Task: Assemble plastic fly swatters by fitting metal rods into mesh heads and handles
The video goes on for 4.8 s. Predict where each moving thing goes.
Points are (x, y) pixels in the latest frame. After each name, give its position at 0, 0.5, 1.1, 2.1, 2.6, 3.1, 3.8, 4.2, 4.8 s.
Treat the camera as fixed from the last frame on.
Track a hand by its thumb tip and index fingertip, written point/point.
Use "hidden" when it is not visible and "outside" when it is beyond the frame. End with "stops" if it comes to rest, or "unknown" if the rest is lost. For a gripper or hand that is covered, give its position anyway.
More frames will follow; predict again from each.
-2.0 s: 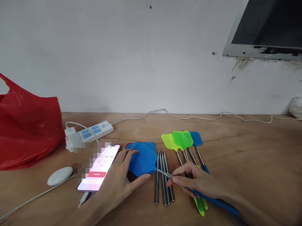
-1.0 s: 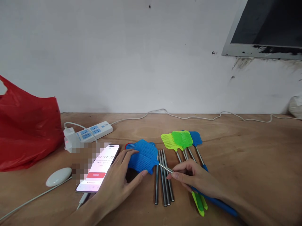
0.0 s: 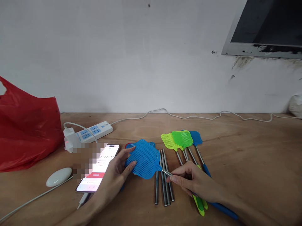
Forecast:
blue mesh swatter head: (144, 159) (144, 158) (167, 131) (169, 140) stops
metal rod with blue handle: (197, 193) (196, 193) (189, 179) (183, 183) (186, 185) stops
metal rod: (168, 176) (168, 176) (168, 176) (168, 176) (168, 176) (171, 176) (172, 171) (175, 169) (182, 151)
blue plastic handle: hidden hidden hidden hidden hidden (128, 163) (128, 169) (136, 176) (142, 180)
left hand: (137, 160)/(137, 149) (137, 159)/(138, 145) (140, 166)/(144, 156) (142, 170)/(142, 156) (141, 166)/(140, 152) (130, 159)/(129, 161) (126, 167)/(128, 164) (142, 173)/(143, 165) (147, 180)/(149, 180)
right hand: (168, 178)/(165, 188) (169, 175)/(165, 185) (175, 157)/(176, 150) (176, 162)/(175, 165) (171, 174)/(175, 175) (172, 175)/(176, 173) (174, 172)/(179, 175) (176, 171)/(181, 176) (178, 154)/(179, 155)

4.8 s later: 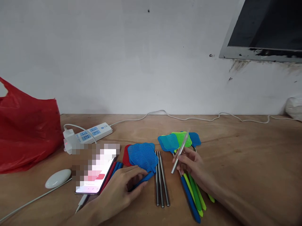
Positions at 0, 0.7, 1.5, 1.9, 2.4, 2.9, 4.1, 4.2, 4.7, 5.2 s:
metal rod: (180, 153) (177, 164) (171, 167) (171, 168) (181, 157) (176, 168) (174, 174) (174, 174) (178, 182) (181, 181)
blue plastic handle: (141, 181) (142, 186) (143, 185) (145, 187) (167, 194) (213, 200) (216, 203) (216, 204) (220, 207) (220, 206)
left hand: (147, 181)/(148, 181) (150, 185)/(152, 185) (152, 184)/(150, 186) (154, 188)/(153, 189) (145, 170)/(151, 173) (144, 172)/(141, 159) (137, 156)/(134, 155) (137, 155)/(133, 155) (139, 159)/(133, 160) (139, 156)/(138, 154)
right hand: (177, 155)/(178, 156) (175, 160)/(171, 167) (173, 165)/(171, 166) (171, 169)/(169, 168) (179, 152)/(177, 160) (171, 161)/(171, 173) (169, 171)/(166, 182) (169, 171)/(166, 181) (168, 175)/(164, 190) (169, 169)/(167, 185)

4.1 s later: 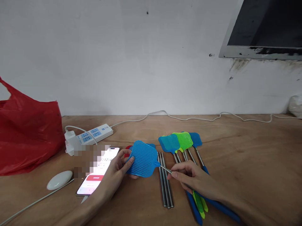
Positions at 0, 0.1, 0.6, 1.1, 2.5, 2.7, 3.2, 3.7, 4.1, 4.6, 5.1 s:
blue mesh swatter head: (143, 159) (143, 159) (145, 163) (146, 158) (190, 152) (194, 149) (198, 141) (202, 139) (192, 145) (193, 144) (179, 131)
metal rod: (175, 175) (175, 175) (179, 184) (182, 182) (163, 183) (164, 180) (166, 173) (169, 164) (162, 168) (164, 168) (184, 169)
blue plastic handle: (218, 205) (218, 205) (222, 209) (222, 208) (140, 211) (137, 210) (131, 208) (139, 186) (139, 186) (141, 186) (189, 204)
left hand: (138, 157)/(134, 156) (137, 156)/(134, 156) (139, 160)/(134, 161) (139, 157)/(139, 155) (158, 194)/(149, 200) (155, 190)/(148, 197) (155, 186)/(148, 193) (153, 184)/(150, 190) (149, 182)/(149, 188) (153, 182)/(151, 188) (149, 179)/(153, 181)
right hand: (169, 172)/(167, 183) (169, 172)/(166, 182) (169, 176)/(165, 191) (169, 170)/(167, 186) (173, 169)/(172, 170) (176, 164)/(176, 166) (182, 155)/(185, 157) (195, 143)/(193, 152) (182, 152)/(178, 158) (182, 152)/(173, 156) (179, 151)/(180, 158)

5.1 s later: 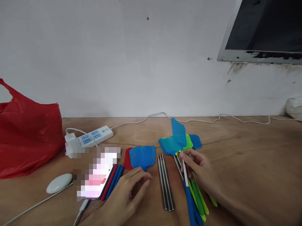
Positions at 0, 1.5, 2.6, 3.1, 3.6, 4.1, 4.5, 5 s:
blue mesh swatter head: (179, 133) (171, 148) stops
metal rod: (184, 171) (180, 180) stops
metal rod: (168, 182) (168, 182) (168, 182) (168, 182) (167, 182) (167, 183) (173, 183) (176, 181)
blue plastic handle: (118, 178) hidden hidden hidden (127, 175) (127, 175) (139, 184) (140, 191)
left hand: (150, 182)/(153, 183) (147, 185)/(144, 164) (133, 172)/(133, 175) (131, 170)/(130, 172) (131, 168)/(129, 168) (127, 172)/(127, 168) (145, 182)/(145, 176) (147, 190)/(146, 193)
right hand: (180, 153)/(181, 160) (176, 168)/(173, 170) (175, 168)/(173, 172) (171, 180)/(166, 178) (172, 181)/(164, 178) (171, 180)/(164, 181) (171, 181)/(171, 185) (177, 182)/(175, 178)

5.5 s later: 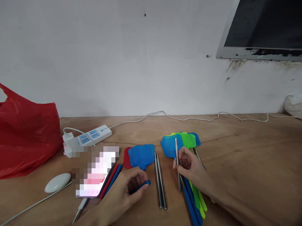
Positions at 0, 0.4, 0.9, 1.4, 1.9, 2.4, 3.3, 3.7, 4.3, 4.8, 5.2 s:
metal rod: (178, 165) (175, 161) (172, 166) (169, 167) (164, 170) (169, 165) (177, 163) (193, 163) (189, 167) (187, 168) (185, 169)
blue plastic handle: (140, 187) (139, 187) (139, 186) (137, 187) (135, 185) (142, 183) (157, 195) (211, 203) stops
blue mesh swatter head: (141, 156) (141, 156) (141, 156) (141, 156) (141, 156) (141, 156) (141, 156) (141, 163) (139, 175) (140, 174) (141, 170)
left hand: (149, 184)/(147, 187) (149, 185)/(147, 186) (149, 181)/(147, 184) (149, 182)/(147, 184) (149, 180)/(147, 182) (148, 180)/(147, 187) (141, 172)/(146, 171) (139, 172)/(141, 156) (144, 191)/(142, 159) (142, 189)/(141, 153) (136, 167)/(136, 149)
right hand: (174, 167)/(181, 161) (183, 148)/(178, 159) (180, 152)/(175, 165) (175, 157)/(176, 160) (172, 163)/(168, 166) (175, 159)/(176, 162) (182, 150)/(177, 156) (185, 145)/(185, 158) (179, 150)/(173, 161) (176, 153)/(170, 161) (174, 156)/(166, 162)

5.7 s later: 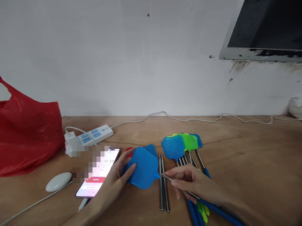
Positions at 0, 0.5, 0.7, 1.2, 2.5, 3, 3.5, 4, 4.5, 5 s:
metal rod: (181, 186) (180, 191) (180, 190) (182, 191) (174, 168) (167, 170) (161, 178) (162, 181) (163, 182) (165, 174)
blue plastic handle: (221, 212) (220, 214) (220, 214) (220, 215) (156, 202) (144, 191) (139, 197) (138, 198) (139, 200) (136, 195)
blue mesh swatter head: (143, 168) (143, 168) (143, 168) (146, 170) (189, 142) (193, 146) (189, 152) (194, 159) (196, 158) (202, 145)
left hand: (137, 161)/(138, 148) (137, 162)/(137, 149) (137, 162)/(137, 149) (142, 173)/(138, 150) (148, 175)/(150, 187) (155, 192)/(146, 205) (157, 190)/(148, 203) (158, 191)/(145, 208) (158, 191)/(146, 208) (154, 187)/(147, 205)
right hand: (170, 182)/(162, 182) (169, 187)/(169, 187) (168, 186)/(170, 186) (168, 186)/(170, 186) (182, 154)/(179, 157) (180, 154)/(174, 159) (173, 164)/(171, 168) (173, 168)/(173, 174) (174, 167)/(173, 170) (182, 156)/(180, 158)

